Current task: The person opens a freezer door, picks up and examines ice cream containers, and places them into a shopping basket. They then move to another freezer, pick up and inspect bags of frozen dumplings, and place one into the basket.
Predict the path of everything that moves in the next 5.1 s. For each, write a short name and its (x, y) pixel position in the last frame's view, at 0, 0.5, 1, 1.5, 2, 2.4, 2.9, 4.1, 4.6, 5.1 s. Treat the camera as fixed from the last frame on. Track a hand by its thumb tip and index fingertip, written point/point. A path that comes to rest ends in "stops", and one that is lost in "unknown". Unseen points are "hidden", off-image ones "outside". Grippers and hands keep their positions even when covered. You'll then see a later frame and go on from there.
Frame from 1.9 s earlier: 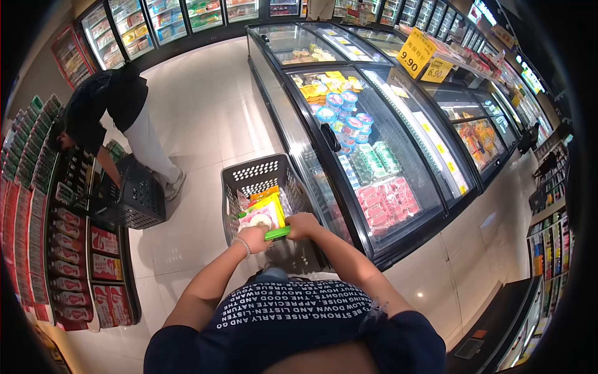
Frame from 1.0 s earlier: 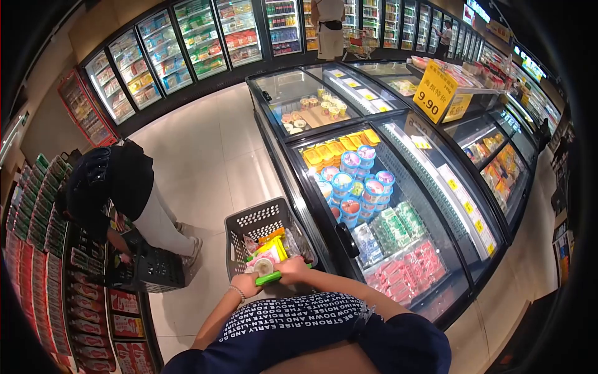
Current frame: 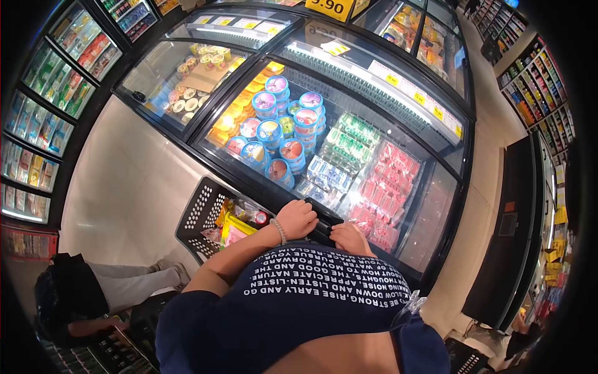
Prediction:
gray shopping basket with green handle: (222, 223) (205, 232) (188, 238) (168, 210) (144, 175) (135, 158) (129, 148) stops
sliding glass freezer lid with black handle: (185, 82) (185, 82) (185, 82) (185, 82) (185, 82) (185, 82) (185, 82) (167, 60) (190, 34) (136, 58)
left hand: (316, 221)/(310, 220) (238, 274)/(233, 269) (215, 271)/(215, 279) (177, 239)/(179, 244) (133, 192)/(135, 199) (118, 170)/(119, 176) (109, 154)/(111, 160) (154, 87)/(156, 75) (156, 83)/(161, 77) (112, 118)/(113, 120)
right hand: (335, 243)/(332, 237) (289, 231)/(281, 226) (234, 256)/(232, 244) (191, 223)/(195, 213) (145, 178)/(151, 172) (128, 156)/(133, 152) (117, 142)/(121, 137) (165, 89)/(176, 79) (198, 58)/(201, 46) (135, 93)/(136, 89)

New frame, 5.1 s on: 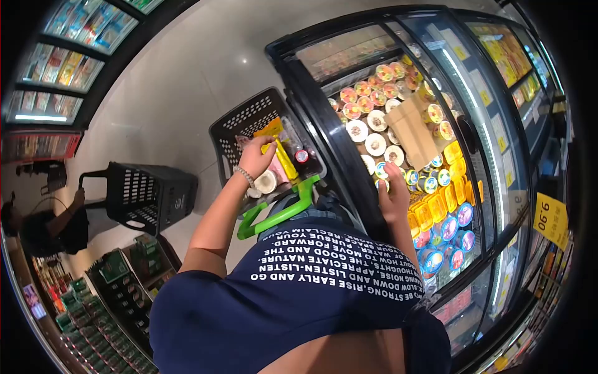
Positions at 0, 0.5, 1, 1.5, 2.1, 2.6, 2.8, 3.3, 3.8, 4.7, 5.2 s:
white ice cream tub with clear lid: (265, 182) (272, 183) (278, 180) (285, 171) (285, 170) (310, 181) (349, 205) (437, 258) (410, 193) (376, 130) (380, 131)
white ice cream tub with clear lid: (253, 190) (253, 190) (253, 190) (253, 190) (260, 183) (257, 163) (266, 160) (376, 178) (388, 135) (373, 96) (374, 98)
left hand: (275, 145)/(272, 142) (259, 181)/(255, 172) (268, 180)/(262, 176) (257, 167)/(263, 168) (256, 186)/(258, 182) (239, 167)/(239, 157) (246, 169)/(264, 147) (376, 179)/(384, 166) (397, 132)/(392, 124) (379, 90)/(375, 82) (381, 92)/(373, 87)
right hand: (382, 181)/(386, 168) (284, 191)/(281, 183) (282, 185)/(283, 179) (275, 170)/(284, 152) (275, 169)/(285, 154) (310, 186)/(315, 168) (369, 225)/(362, 192) (449, 278)/(442, 256) (422, 201)/(418, 194) (382, 136)/(388, 144) (376, 129)/(387, 135)

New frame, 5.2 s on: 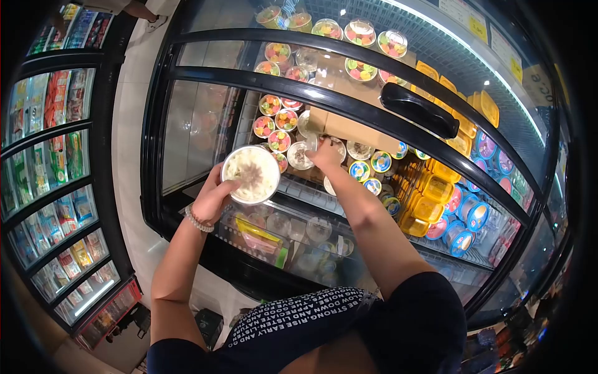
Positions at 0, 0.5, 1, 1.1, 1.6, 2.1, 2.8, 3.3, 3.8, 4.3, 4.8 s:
white ice cream tub with clear lid: (316, 146) (333, 154) stops
white ice cream tub with clear lid: (250, 175) (286, 157) (297, 156) (300, 158) (298, 158) (300, 165) stops
sliding glass freezer lid with black handle: (406, 70) (406, 70) (406, 70) (406, 70) (406, 70) (418, 71) (398, 107) (385, 170) (378, 176) (379, 169) (344, 136)
left hand: (239, 182)/(237, 165) (280, 160)/(270, 149) (290, 161)/(289, 148) (289, 162)/(288, 152) (291, 164)/(286, 156) (345, 159)/(355, 145) (372, 219)/(382, 195) (325, 303)/(327, 292) (319, 317)/(322, 310) (266, 315)/(248, 307) (258, 324)/(250, 322)
right hand: (308, 154)/(328, 141) (342, 161)/(347, 145) (367, 191)/(372, 182) (371, 196)/(376, 187) (361, 198)/(362, 190) (467, 149)/(475, 120) (401, 233)/(407, 206) (348, 314)/(349, 299) (344, 329)/(345, 321) (333, 329)/(336, 320) (272, 325)/(256, 318)

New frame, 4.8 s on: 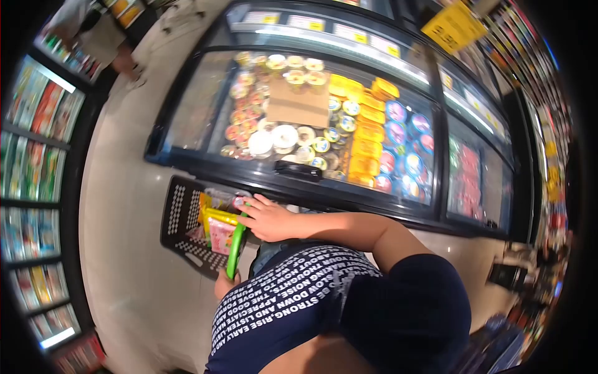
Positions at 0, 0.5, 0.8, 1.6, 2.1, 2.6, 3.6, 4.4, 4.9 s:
gray shopping basket with green handle: (207, 226) (178, 245) (164, 246) (125, 185) (116, 155) (134, 123) (160, 56) (189, 19) (204, 3)
left hand: (239, 273)/(229, 274) (229, 273)/(222, 272) (212, 270)/(206, 269) (133, 233)/(127, 232) (114, 195)/(111, 191) (116, 161)/(113, 158) (139, 83)/(140, 81) (174, 37)/(176, 37) (193, 16)/(192, 16)
right hand: (256, 230)/(240, 218) (232, 246)/(229, 243) (218, 242)/(217, 239) (141, 223)/(141, 219) (123, 192)/(126, 187) (125, 159)/(128, 154) (146, 81)/(151, 79) (183, 35)/(188, 33) (204, 13)/(208, 11)

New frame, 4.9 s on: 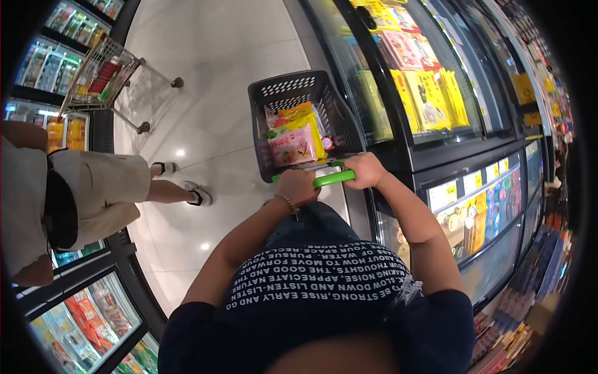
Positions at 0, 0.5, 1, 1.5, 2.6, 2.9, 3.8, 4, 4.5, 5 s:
gray shopping basket with green handle: (301, 126) (290, 99) (289, 76) (278, 59) (258, 34) (263, 28) stops
sliding glass freezer lid with black handle: (416, 70) (416, 70) (416, 70) (416, 70) (416, 70) (416, 70) (410, 31) (413, 31) (435, 36) (440, 39)
left hand: (319, 188)/(308, 184) (305, 126)/(299, 124) (281, 82)/(274, 80) (249, 54)/(244, 49) (201, 1)/outside outside (367, 27)/(373, 16) (371, 29)/(375, 18) (401, 14)/(403, 15) (353, 1)/(356, 2)
right hand: (348, 181)/(351, 170) (334, 116)/(336, 110) (314, 84)/(313, 80) (280, 53)/(278, 49) (242, 24)/(247, 25) (278, 32)/(285, 36) (379, 41)/(392, 44) (374, 40)/(391, 46) (424, 50)/(432, 50) (438, 55)/(445, 56)

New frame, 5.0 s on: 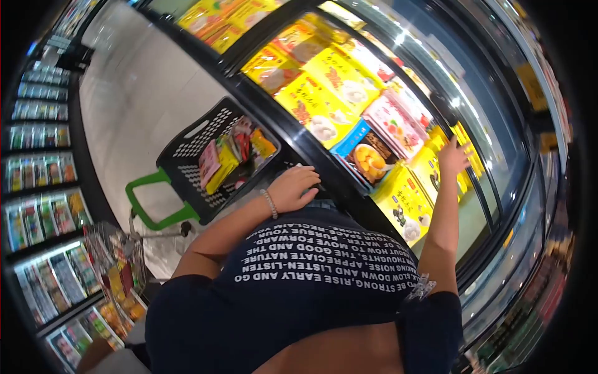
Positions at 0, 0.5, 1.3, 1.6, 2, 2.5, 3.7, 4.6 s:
sliding glass freezer lid with black handle: (444, 89) (390, 38) stops
pink bag of frozen dumplings: (208, 163) (208, 163) (205, 164) (206, 163) (188, 157) (161, 91) (254, 152) (192, 106)
left hand: (315, 192)/(318, 182) (216, 170)/(222, 171) (207, 170)/(212, 171) (206, 176)/(210, 175) (183, 158)/(184, 157) (182, 158)/(186, 160) (248, 149)/(242, 156) (190, 157)/(197, 158)
right hand: (446, 144)/(455, 136) (245, 172)/(237, 166) (245, 165)/(242, 162) (246, 166)/(244, 163) (231, 172)/(232, 168) (199, 116)/(210, 100) (239, 156)/(238, 154) (221, 155)/(221, 137)

